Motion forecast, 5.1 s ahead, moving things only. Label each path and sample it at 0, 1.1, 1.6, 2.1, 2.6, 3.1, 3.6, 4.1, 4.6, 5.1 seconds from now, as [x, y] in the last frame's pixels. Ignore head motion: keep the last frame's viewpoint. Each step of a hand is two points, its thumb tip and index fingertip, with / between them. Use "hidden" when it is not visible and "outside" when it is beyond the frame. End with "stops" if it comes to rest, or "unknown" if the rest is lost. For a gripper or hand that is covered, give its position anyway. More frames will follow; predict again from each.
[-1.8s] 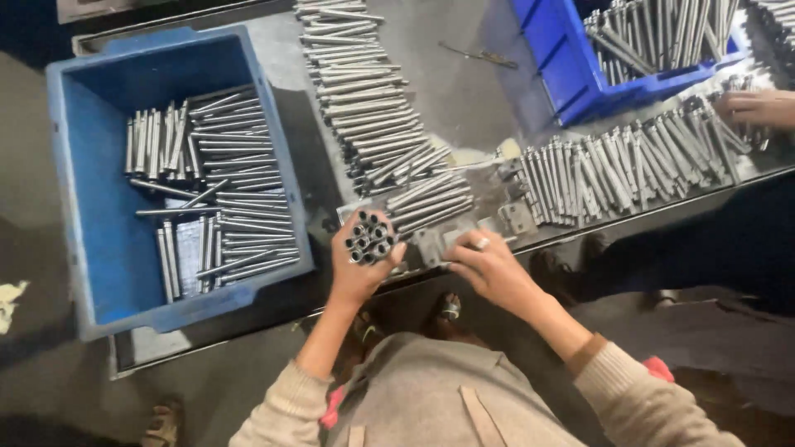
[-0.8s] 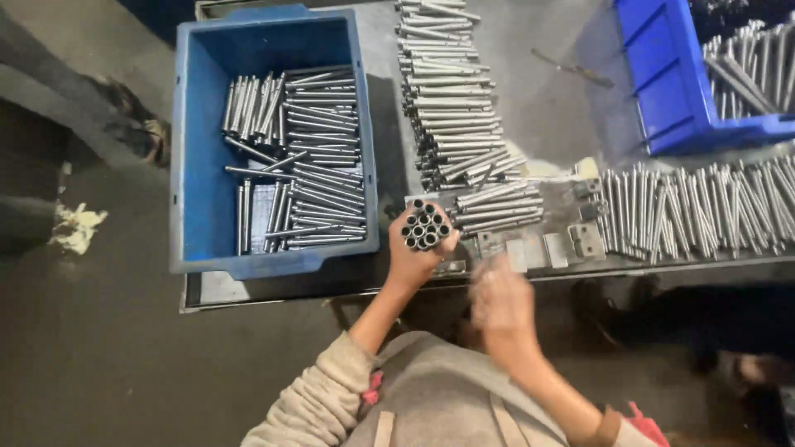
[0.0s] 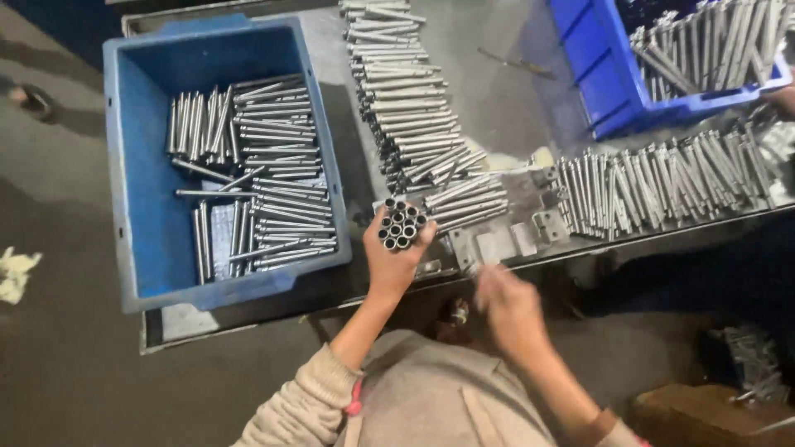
bundle of steel tubes: [401, 226] [401, 242] [393, 241] [398, 238] [403, 239] [403, 235] [405, 246] [388, 237] stops
steel tube: hidden [446, 227] [426, 319] [428, 311] [479, 280] [521, 270] hidden hidden hidden hidden
steel tube: hidden hidden hidden hidden hidden hidden [436, 232] [430, 318] [501, 245] [619, 216]
left hand: [432, 222]/[417, 220] [439, 239]/[418, 228] [432, 240]/[410, 234] [440, 240]/[414, 231] [441, 234]/[420, 227] [439, 227]/[421, 225] [441, 242]/[421, 226] [417, 229]/[407, 220] [423, 233]/[413, 225] [423, 226]/[415, 224]
right hand: [484, 285]/[476, 285] [441, 229]/[441, 227] [421, 286]/[418, 314] [423, 290]/[415, 312] [474, 283]/[472, 291] [492, 284]/[492, 283] [440, 249]/[437, 219] [423, 287]/[415, 310] [491, 247]/[488, 236] [598, 222]/[586, 209]

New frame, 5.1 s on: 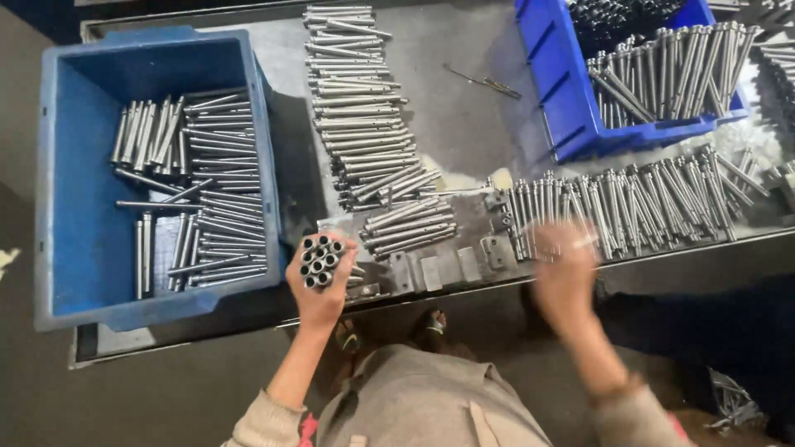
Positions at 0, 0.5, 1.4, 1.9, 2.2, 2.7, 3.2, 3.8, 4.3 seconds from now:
bundle of steel tubes: [320, 261] [327, 261] [320, 252] [321, 257] [322, 270] [312, 262] [301, 259] [323, 252] [327, 261]
steel tube: hidden [370, 244] [436, 289] [486, 286] [586, 213] hidden hidden hidden hidden
steel tube: hidden hidden hidden hidden hidden [360, 326] [327, 357] [441, 281] hidden
left hand: [354, 249]/[346, 246] [365, 259]/[350, 246] [350, 249]/[343, 242] [354, 248]/[346, 245] [357, 256]/[353, 255] [343, 252]/[335, 248] [331, 253]/[327, 250] [361, 246]/[354, 240] [368, 260]/[349, 251]
right hand: [545, 252]/[533, 238] [364, 250]/[353, 244] [423, 287]/[420, 276] [462, 291]/[464, 285] [565, 201]/[602, 173] [361, 318]/[347, 337] [320, 360]/[335, 377] [419, 295]/[424, 290] [448, 250]/[444, 209]

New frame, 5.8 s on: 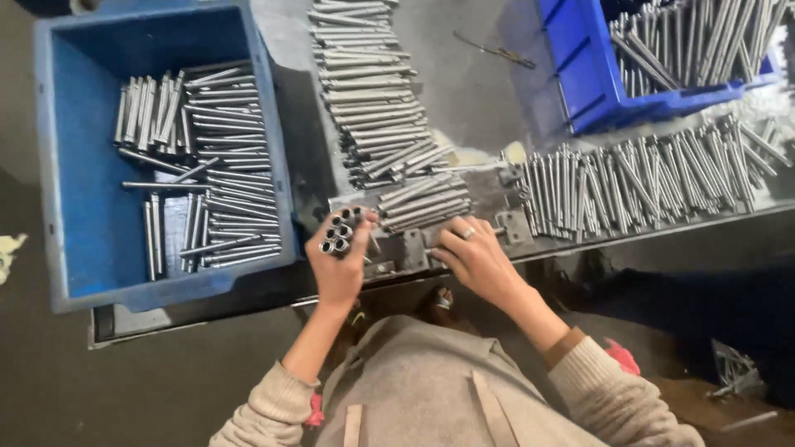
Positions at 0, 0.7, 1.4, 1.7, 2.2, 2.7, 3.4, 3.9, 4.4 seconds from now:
bundle of steel tubes: [342, 232] [351, 247] [330, 246] [331, 242] [333, 240] [340, 243] [343, 239] [351, 251] [322, 250]
steel tube: hidden hidden [378, 303] [378, 306] [397, 302] [392, 313] [510, 269] hidden hidden
steel tube: hidden hidden hidden hidden hidden hidden hidden [383, 233] [389, 334]
left hand: [368, 221]/[370, 216] [376, 239]/[378, 222] [364, 230]/[364, 236] [363, 229]/[363, 234] [356, 228]/[360, 223] [366, 234]/[365, 219] [367, 230]/[369, 219] [379, 240]/[376, 225] [346, 240]/[356, 230]
right hand: [434, 252]/[444, 250] [412, 244]/[410, 221] [382, 295]/[369, 311] [379, 297]/[364, 313] [397, 295]/[386, 312] [392, 311]/[382, 304] [478, 277]/[478, 271] [396, 252]/[394, 224] [379, 297]/[378, 318]

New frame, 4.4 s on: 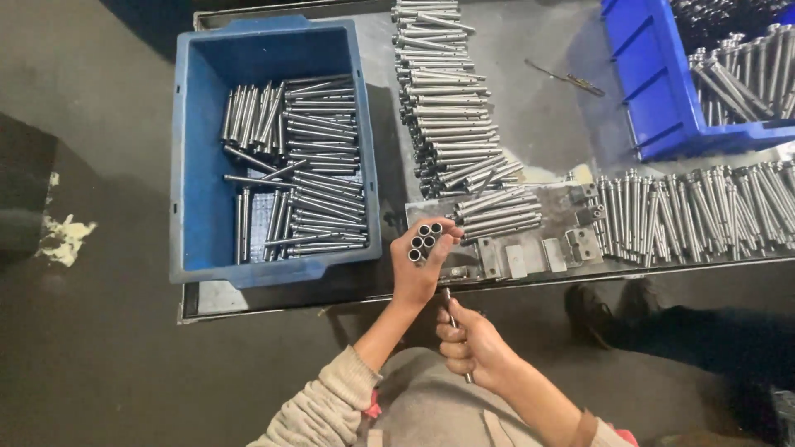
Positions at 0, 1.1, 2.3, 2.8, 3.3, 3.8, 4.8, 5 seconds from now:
bundle of steel tubes: [424, 242] [432, 247] [442, 241] [437, 236] [436, 233] [433, 243] [440, 250] [429, 244]
steel tube: [458, 335] [450, 300] [546, 256] [548, 262] [548, 267] [715, 195] hidden hidden
steel tube: hidden hidden hidden hidden hidden hidden [456, 308] [457, 326]
left hand: [450, 234]/[455, 227] [445, 235]/[464, 248] [465, 236]/[462, 223] [463, 226]/[462, 222] [462, 225]/[460, 216] [455, 230]/[454, 221] [459, 241]/[461, 258] [443, 239]/[452, 249]
right hand: [450, 299]/[448, 319] [451, 281]/[444, 306] [539, 260]/[534, 249] [517, 277]/[511, 269] [517, 277]/[514, 270] [701, 201]/[719, 179] [453, 299]/[446, 325] [451, 296]/[442, 317]

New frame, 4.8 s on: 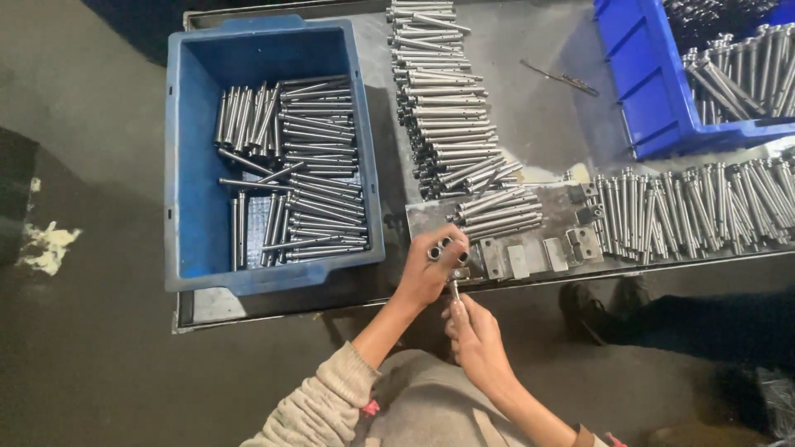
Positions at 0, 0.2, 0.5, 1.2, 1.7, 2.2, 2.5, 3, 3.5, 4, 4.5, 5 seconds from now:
bundle of steel tubes: [443, 250] [432, 244] [433, 238] [429, 243] [449, 253] [431, 246] [430, 248] [431, 241] [446, 240] [441, 238] [429, 257] [430, 247]
steel tube: [458, 308] [459, 326] [446, 334] [565, 287] hidden hidden hidden hidden hidden hidden hidden hidden
steel tube: hidden hidden hidden hidden hidden [458, 324] [457, 325] [445, 323] [544, 268] [678, 209] hidden hidden
steel tube: hidden hidden hidden hidden hidden hidden hidden hidden hidden hidden [486, 240] [457, 325]
left hand: [463, 240]/[464, 257] [447, 239]/[455, 249] [456, 229]/[457, 238] [454, 227]/[449, 234] [467, 234]/[481, 227] [423, 233]/[460, 227] [432, 238]/[462, 222] [437, 237]/[449, 207] [438, 234]/[462, 213] [435, 241]/[437, 200] [435, 237]/[459, 212] [425, 235]/[457, 211]
right hand: [455, 299]/[448, 325] [452, 296]/[444, 317] [441, 338]/[449, 358] [532, 295]/[528, 290] [518, 244]/[520, 220] [453, 294]/[447, 320] [452, 288]/[449, 313] [442, 321]/[454, 349] [514, 278]/[516, 273] [655, 205]/[683, 182] [478, 246]/[470, 252] [450, 288]/[441, 312]

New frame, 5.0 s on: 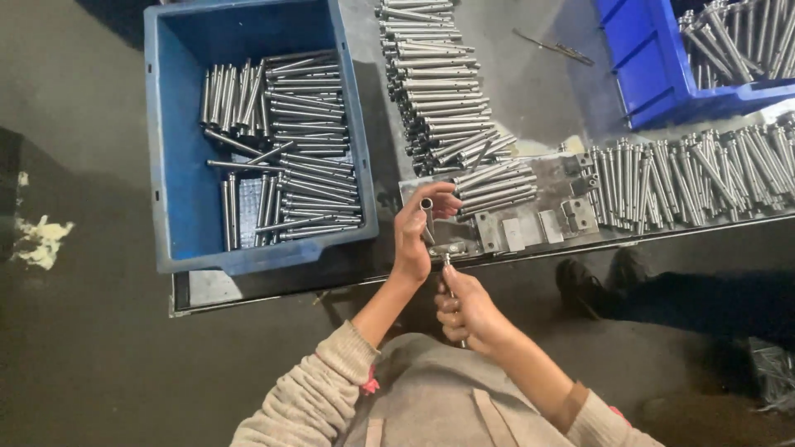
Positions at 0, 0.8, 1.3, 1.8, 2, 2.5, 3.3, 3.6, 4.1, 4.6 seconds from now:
steel tube: [455, 299] [541, 238] [542, 240] [608, 246] [679, 172] hidden hidden hidden hidden hidden
steel tube: hidden hidden hidden hidden hidden [477, 239] [508, 257] [534, 230] [664, 170] hidden
left hand: [420, 208]/[452, 184] [426, 208]/[449, 184] [418, 213]/[437, 186] [420, 215]/[440, 190] [429, 212]/[438, 176] [422, 204]/[453, 183] [424, 200]/[460, 204] [430, 197]/[459, 200] [415, 203]/[453, 202] [425, 215]/[451, 183]
right hand: [448, 264]/[439, 287] [502, 249]/[505, 243] [509, 249]/[510, 246] [576, 241]/[571, 235] [650, 174]/[685, 144] [476, 246]/[461, 263] [509, 267]/[502, 252] [502, 243]/[505, 239] [635, 165]/[676, 137] [485, 238]/[463, 261]

